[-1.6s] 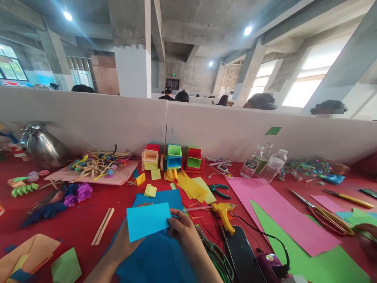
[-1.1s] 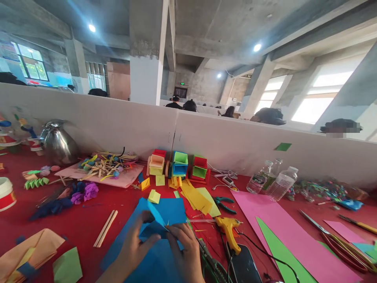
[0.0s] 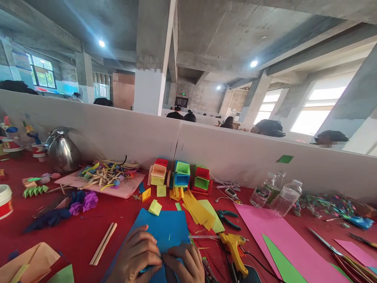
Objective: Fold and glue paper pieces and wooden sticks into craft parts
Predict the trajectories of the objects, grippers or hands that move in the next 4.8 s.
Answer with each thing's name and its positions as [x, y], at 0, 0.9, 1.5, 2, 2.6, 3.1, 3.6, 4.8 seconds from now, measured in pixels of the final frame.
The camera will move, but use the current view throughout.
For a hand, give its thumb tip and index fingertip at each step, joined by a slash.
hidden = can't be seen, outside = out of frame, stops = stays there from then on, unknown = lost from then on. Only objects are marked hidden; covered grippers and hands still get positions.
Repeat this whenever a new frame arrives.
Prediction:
creased blue paper piece: [159, 269] [159, 254] [153, 234] [165, 282] outside outside outside outside
left hand: [160, 261]/[159, 265] [133, 228]/[134, 230] [150, 232]/[150, 229] [166, 262]/[173, 267] [158, 247]/[151, 256] [161, 255]/[158, 262] [160, 257]/[156, 266] [150, 243]/[151, 240]
right hand: [168, 260]/[161, 257] [201, 237]/[199, 236] [169, 253]/[169, 259] [184, 245]/[170, 231] [165, 253]/[161, 239] [163, 256]/[161, 252] [161, 259]/[163, 265] [170, 252]/[166, 239]

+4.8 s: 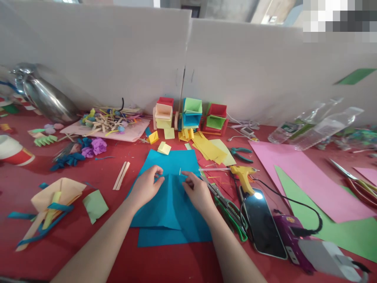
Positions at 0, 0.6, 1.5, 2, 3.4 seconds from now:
left hand: [164, 176]/[165, 174] [160, 187]/[170, 176] [166, 193]/[170, 177] [168, 197]/[171, 179] [165, 200]/[171, 182]
right hand: [184, 182]/[180, 173] [183, 181]/[177, 176] [185, 182]/[179, 176] [183, 193]/[178, 184] [187, 223]/[183, 208]

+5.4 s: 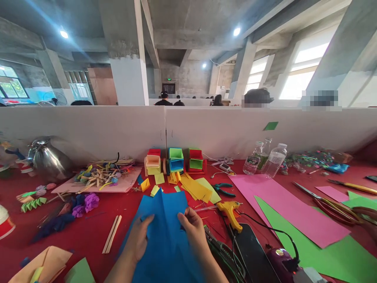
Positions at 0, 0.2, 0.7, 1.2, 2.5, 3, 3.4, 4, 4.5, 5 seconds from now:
creased blue paper piece: [163, 220] [163, 219] [158, 221] [155, 220] [164, 277] stops
right hand: [178, 212]/[184, 219] [182, 211]/[185, 211] [176, 230]/[163, 222] [173, 230]/[158, 226] [186, 272]/[184, 247] [183, 260]/[181, 241] [182, 258]/[179, 239] [182, 263]/[176, 253] [184, 264]/[178, 255] [184, 263]/[179, 255]

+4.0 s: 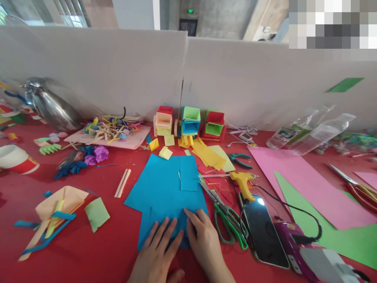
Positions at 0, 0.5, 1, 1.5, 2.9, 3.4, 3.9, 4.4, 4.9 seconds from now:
left hand: [179, 265]/[185, 232] [178, 264]/[185, 232] [177, 262]/[185, 231] [178, 262]/[184, 231] [179, 265]/[184, 233] [179, 263]/[180, 231] [174, 255]/[185, 234] stops

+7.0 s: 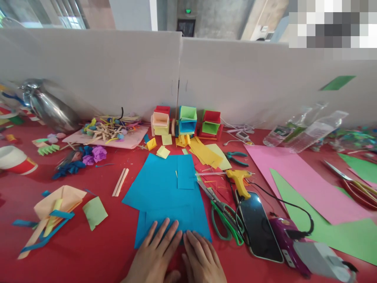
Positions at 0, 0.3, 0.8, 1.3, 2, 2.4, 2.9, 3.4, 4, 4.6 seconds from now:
creased blue paper piece: [168, 222] [168, 221] [169, 226] [169, 225] [170, 206] [172, 177] [159, 178] [162, 177] [157, 172] [157, 172]
left hand: [178, 267]/[185, 233] [179, 268]/[185, 233] [175, 268]/[184, 236] [150, 275]/[157, 242] [166, 176]/[165, 166] [172, 184]/[175, 187] [156, 173]/[168, 168] [162, 176]/[172, 173] [175, 186]/[176, 182] [173, 184]/[176, 182]
right hand: [189, 253]/[183, 237] [195, 253]/[188, 238] [188, 261]/[183, 239] [192, 257]/[186, 238] [173, 212]/[181, 205] [178, 187]/[188, 190] [180, 188]/[180, 186] [184, 184]/[186, 191] [187, 183]/[186, 178] [189, 185]/[185, 186]

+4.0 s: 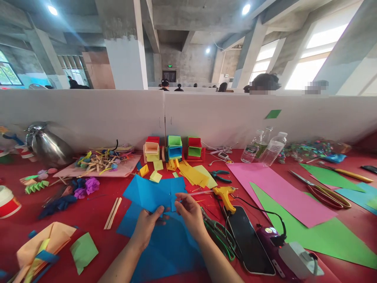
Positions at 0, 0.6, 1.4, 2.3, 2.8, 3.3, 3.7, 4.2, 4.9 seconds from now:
creased blue paper piece: [148, 195] [148, 195] [155, 197] [158, 193] [159, 193] [154, 207] [165, 223] [167, 233] [168, 233]
left hand: [165, 206]/[167, 203] [164, 204]/[166, 203] [168, 211]/[166, 221] [170, 209]/[166, 216] [168, 208]/[163, 216] [146, 195]/[152, 196] [164, 206]/[169, 209] [166, 208]/[166, 221] [160, 202]/[154, 215]
right hand: [176, 201]/[175, 197] [178, 203]/[175, 205] [171, 215]/[175, 223] [175, 203]/[180, 208] [176, 203]/[178, 207] [167, 217]/[170, 222] [172, 204]/[173, 204] [174, 202]/[177, 210] [173, 203]/[177, 211]

